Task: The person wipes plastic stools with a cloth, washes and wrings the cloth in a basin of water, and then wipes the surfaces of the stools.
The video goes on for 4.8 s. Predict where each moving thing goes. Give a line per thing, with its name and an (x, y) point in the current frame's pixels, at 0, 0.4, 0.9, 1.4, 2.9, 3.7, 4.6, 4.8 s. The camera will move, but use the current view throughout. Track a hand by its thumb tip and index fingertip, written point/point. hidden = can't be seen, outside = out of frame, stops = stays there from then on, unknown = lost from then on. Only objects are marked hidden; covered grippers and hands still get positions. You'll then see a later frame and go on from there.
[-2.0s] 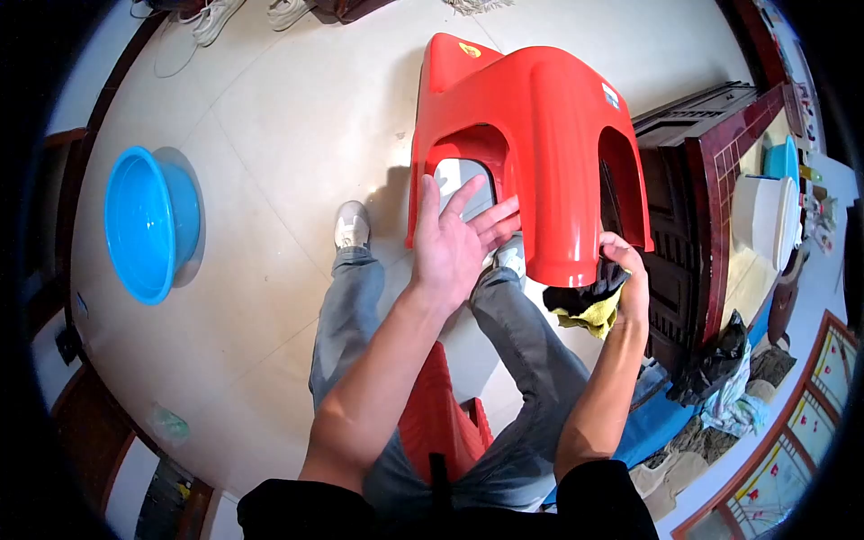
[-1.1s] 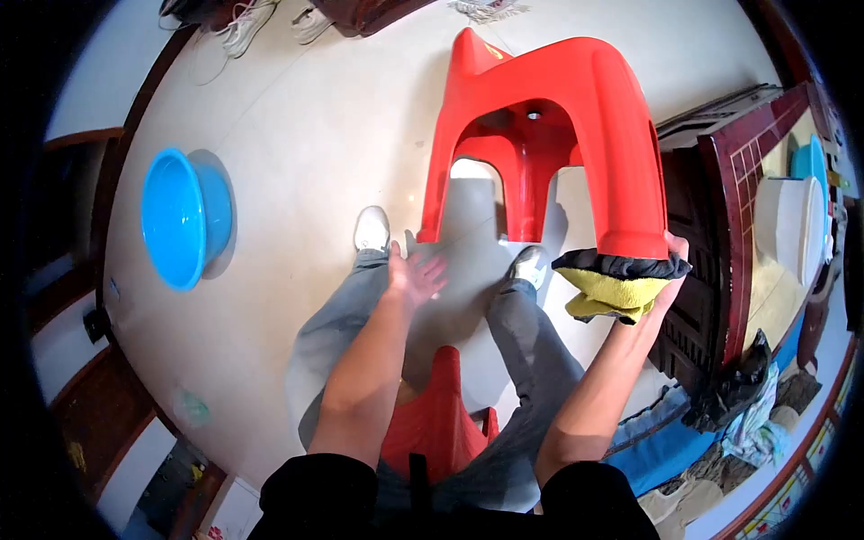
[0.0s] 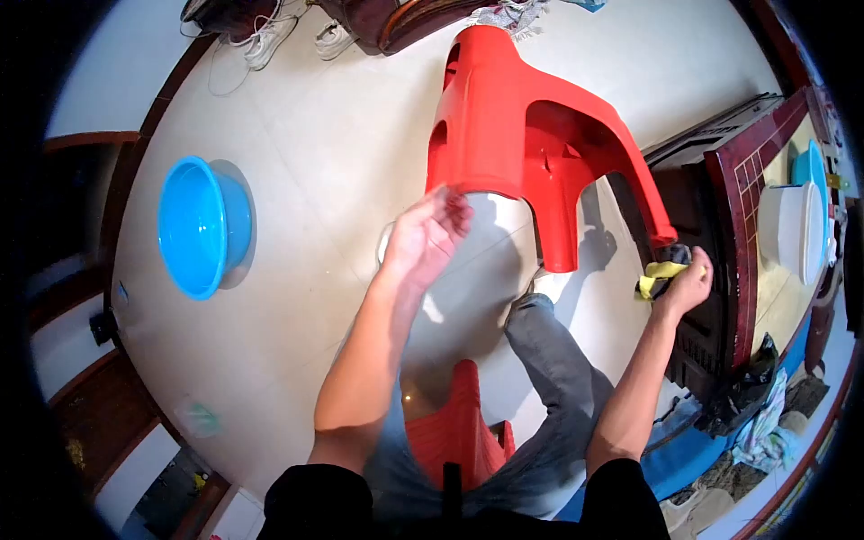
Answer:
red plastic stool with backrest: (527, 135) (480, 162) (443, 147) (434, 154) (448, 131) (453, 173) stops
gray and yellow cloth: (663, 273) (660, 215) (488, 168) (596, 317) (597, 168) (638, 160) (578, 326) (567, 314)
left hand: (440, 193)/(453, 187) (534, 256)/(538, 246) (493, 240)/(522, 219) (459, 209)/(500, 194) (386, 205)/(392, 197) (519, 256)/(530, 224) (541, 269)/(536, 240) (543, 270)/(540, 241)
right hand: (699, 251)/(695, 248) (738, 177)/(715, 146) (494, 210)/(494, 197) (577, 270)/(590, 278) (630, 113)/(624, 120) (632, 159)/(650, 124) (595, 286)/(593, 284) (583, 269)/(586, 262)

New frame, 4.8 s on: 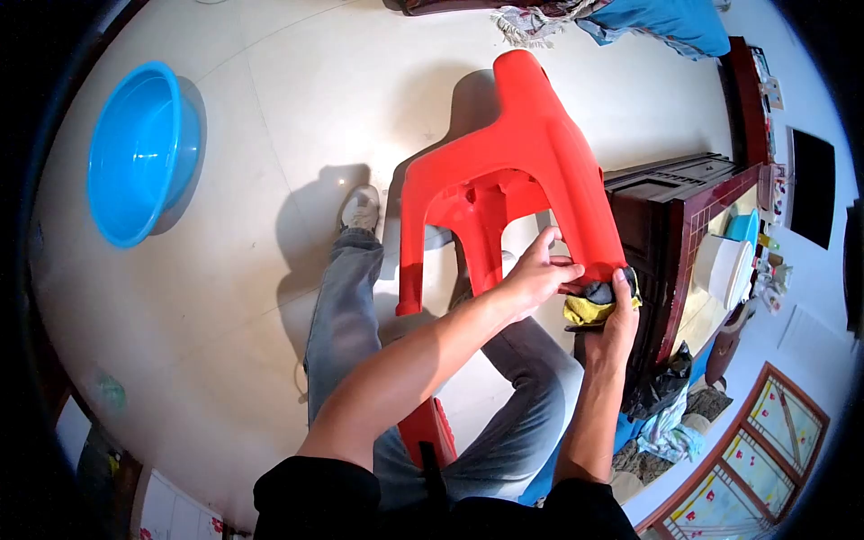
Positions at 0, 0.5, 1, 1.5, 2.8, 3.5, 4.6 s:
red plastic stool with backrest: (513, 162) (524, 166) (557, 225) (592, 256) (571, 149) (558, 174) (575, 186)
gray and yellow cloth: (594, 302) (599, 312) (612, 382) (621, 394) (531, 275) (534, 258) (675, 213)
left hand: (581, 266)/(576, 241) (472, 178)/(455, 176) (444, 185)/(436, 206) (496, 203)/(500, 236) (503, 171)/(460, 108) (488, 175)/(427, 143) (501, 249)/(501, 167)
right hand: (617, 271)/(610, 265) (619, 291)/(617, 286) (634, 372)/(634, 355) (641, 385)/(640, 374) (538, 259)/(534, 258) (551, 239)/(549, 239) (665, 210)/(702, 211)

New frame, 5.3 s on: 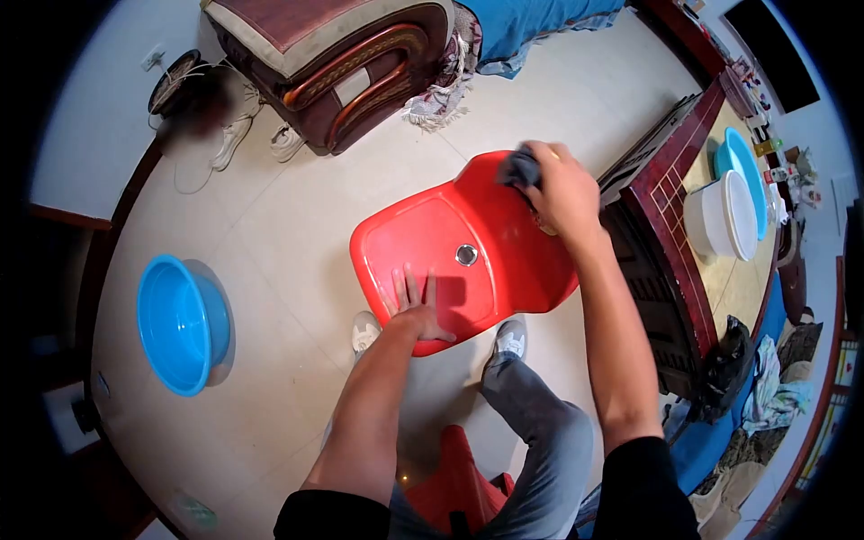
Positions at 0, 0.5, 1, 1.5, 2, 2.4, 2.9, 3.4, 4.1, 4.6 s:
red plastic stool with backrest: (470, 250) (469, 250) (470, 248) (466, 248) (472, 251) (463, 257) (474, 249) (459, 249) (440, 215) (397, 165)
gray and yellow cloth: (521, 171) (491, 161) (503, 359) (495, 320) (457, 317) (391, 271) (455, 390) (455, 399) (457, 410) (442, 389)
left hand: (457, 342)/(426, 270) (457, 341)/(425, 269) (456, 340)/(426, 267) (451, 363)/(419, 333) (422, 381)/(418, 372) (404, 380)/(407, 375) (420, 344)/(417, 319) (501, 343)/(497, 332) (502, 295)/(498, 297) (466, 230)/(457, 226)
right hand: (534, 183)/(529, 149) (512, 167)/(504, 140) (505, 364)/(518, 340) (497, 337)/(507, 308) (451, 342)/(461, 305) (390, 296)/(389, 260) (465, 393)/(460, 378) (463, 411)/(454, 397) (475, 411)/(464, 402) (456, 381)/(449, 375)

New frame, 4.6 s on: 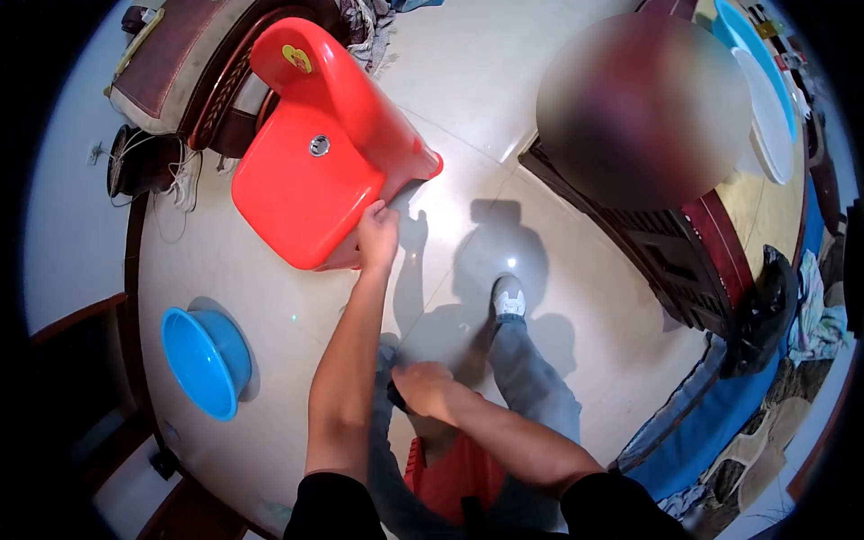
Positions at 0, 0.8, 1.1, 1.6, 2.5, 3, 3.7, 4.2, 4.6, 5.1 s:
gray and yellow cloth: (397, 394) (595, 460) outside hidden hidden hidden outside outside outside outside
red plastic stool with backrest: (456, 479) (456, 479) (456, 479) (456, 479) (456, 479) (456, 479) (490, 517) (485, 491) (483, 484) (486, 495)
left hand: (393, 206)/(386, 203) (604, 533)/(611, 486) unknown
right hand: (409, 385)/(406, 376) (598, 467)/(612, 437) outside unknown

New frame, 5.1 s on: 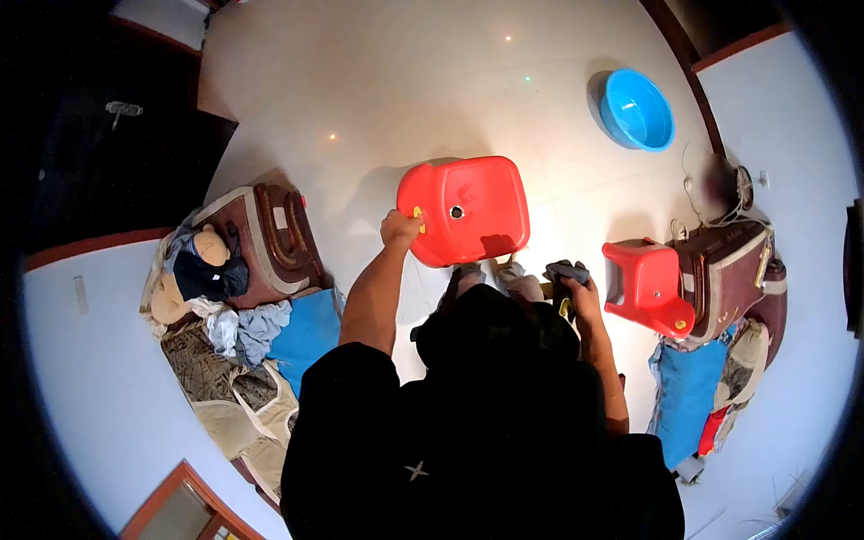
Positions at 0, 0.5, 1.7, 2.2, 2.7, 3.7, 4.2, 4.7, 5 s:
gray and yellow cloth: (564, 282) (559, 280) (582, 405) (607, 403) (601, 394) (613, 390) (595, 422) (552, 489) (545, 495)
red plastic stool with backrest: (463, 212) (469, 206) (658, 312) (632, 290) (613, 278) (607, 270) (603, 283) stops
left hand: (423, 216)/(400, 220) (426, 203)/(424, 208) (723, 373)/(722, 356) (675, 307)/(682, 299) (657, 290)/(653, 279) (631, 259)/(624, 254) (635, 355)/(631, 353) (564, 496)/(572, 477) (545, 502)/(556, 485)
right hand: (566, 279)/(570, 265) (563, 274)/(564, 267) (589, 406)/(591, 397) (612, 406)/(612, 404) (608, 395)/(603, 397) (616, 389)/(614, 396) (597, 423)/(595, 425) (551, 493)/(553, 488) (538, 503)/(548, 497)

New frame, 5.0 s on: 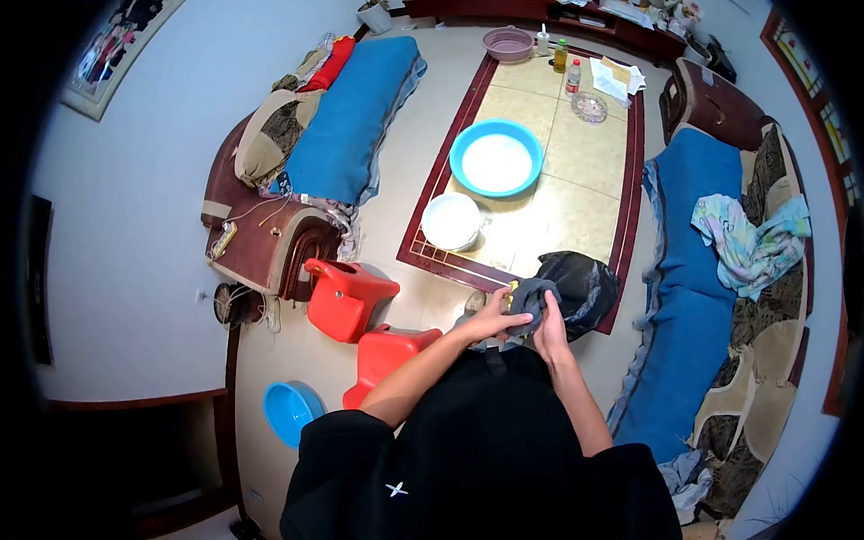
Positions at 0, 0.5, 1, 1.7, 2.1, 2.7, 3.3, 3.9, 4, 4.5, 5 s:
gray and yellow cloth: (529, 302) (495, 222) (457, 187) (441, 212) (435, 196) (453, 199) (457, 201) (456, 205) (456, 208) (453, 218) (451, 224)
left hand: (530, 317)/(511, 291) (468, 214)/(473, 209) (450, 177)/(451, 179) (435, 214)/(439, 210) (421, 199)/(428, 194) (438, 210)/(442, 203) (439, 210)/(442, 206) (434, 215)/(435, 212) (435, 216)/(436, 214) (438, 225)/(436, 230) (437, 221)/(436, 226)
right hand: (547, 291)/(529, 287) (530, 221)/(523, 222) (456, 183)/(465, 190) (445, 215)/(451, 205) (449, 210)/(440, 199) (459, 214)/(460, 205) (461, 214)/(463, 205) (466, 218)/(466, 210) (467, 221)/(466, 214) (458, 224)/(464, 221) (453, 229)/(458, 236)

